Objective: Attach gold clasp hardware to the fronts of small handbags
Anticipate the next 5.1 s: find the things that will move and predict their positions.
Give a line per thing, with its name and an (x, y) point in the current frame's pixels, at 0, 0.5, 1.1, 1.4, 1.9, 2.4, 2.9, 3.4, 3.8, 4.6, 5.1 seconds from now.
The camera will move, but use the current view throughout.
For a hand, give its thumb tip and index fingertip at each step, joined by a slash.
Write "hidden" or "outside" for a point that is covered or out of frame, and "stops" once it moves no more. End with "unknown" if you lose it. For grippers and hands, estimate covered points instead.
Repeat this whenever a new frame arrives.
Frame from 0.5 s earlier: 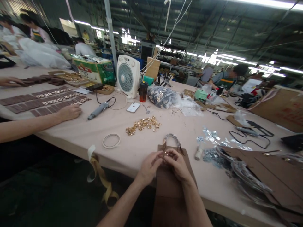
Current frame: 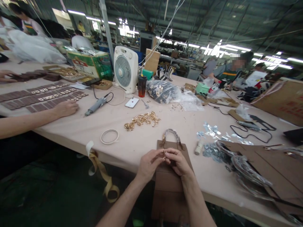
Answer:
brown handbag panel with handle: (169, 185) (169, 185) (169, 182) (169, 181) (169, 182) (169, 181) (168, 180) (167, 180) (167, 180) (166, 177) (164, 164)
gold clasp: (164, 153) (167, 155) (176, 145) (177, 142) (168, 143) (168, 142) (165, 141) (163, 141) (162, 143) (156, 142) hidden
small gold-handled tool: hidden hidden hidden hidden (152, 143) (153, 144) (153, 145) (153, 146) (153, 147) (157, 145) (158, 144)
left hand: (163, 158)/(165, 151) (164, 159)/(165, 153) (168, 151)/(163, 145) (164, 143)/(163, 144) (161, 141)/(162, 138) (161, 142)/(162, 138) (161, 143)/(164, 139) (161, 142)/(163, 139) (160, 142)/(163, 139) (158, 141)/(161, 140) (156, 142)/(160, 141)
right hand: (166, 154)/(163, 152) (166, 156)/(163, 154) (179, 145)/(179, 143) (176, 144)/(176, 142) (166, 146)/(167, 146) (166, 145)/(167, 146) (165, 144)/(167, 146) (163, 144)/(164, 146) (162, 144)/(164, 145) (159, 144)/(159, 144) (157, 126)/(156, 126)

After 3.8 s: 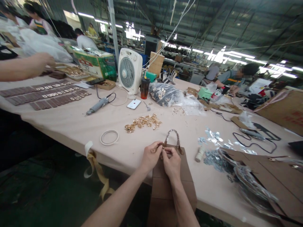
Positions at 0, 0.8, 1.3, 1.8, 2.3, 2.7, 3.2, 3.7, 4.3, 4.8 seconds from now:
brown handbag panel with handle: (166, 187) (166, 184) (163, 170) (165, 169) (166, 169) (169, 183) (175, 187) (172, 187) stops
gold clasp: (163, 148) (157, 148) hidden hidden hidden hidden (172, 149) stops
gold clasp: hidden hidden hidden hidden hidden hidden (186, 140) (189, 151) (187, 152) (186, 151)
small gold-handled tool: (153, 151) (157, 149) (159, 148) hidden hidden hidden (153, 144) hidden hidden hidden
right hand: (163, 149)/(164, 149) (160, 149)/(159, 148) (158, 130)/(157, 129) (133, 134)/(128, 132) (135, 136)/(136, 135) (139, 135)/(141, 135) (186, 142)/(183, 139) (192, 154)/(189, 149) (189, 154)/(187, 151) (181, 156)/(178, 154)

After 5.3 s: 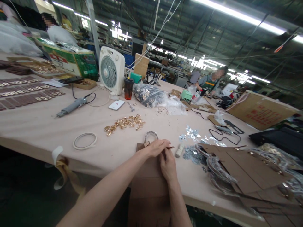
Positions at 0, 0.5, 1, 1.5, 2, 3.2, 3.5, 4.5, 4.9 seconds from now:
left hand: (169, 141)/(171, 146) (160, 144)/(162, 141) (163, 159)/(156, 146) (164, 159)/(156, 146) (162, 160)/(156, 147) (163, 144)/(158, 149) stops
right hand: (161, 153)/(159, 146) (167, 149)/(167, 146) (165, 150)/(164, 148) (164, 152)/(164, 149) (165, 152)/(165, 149) (165, 151)/(165, 148) (165, 151)/(165, 149) (164, 152)/(163, 150) (163, 151)/(162, 149)

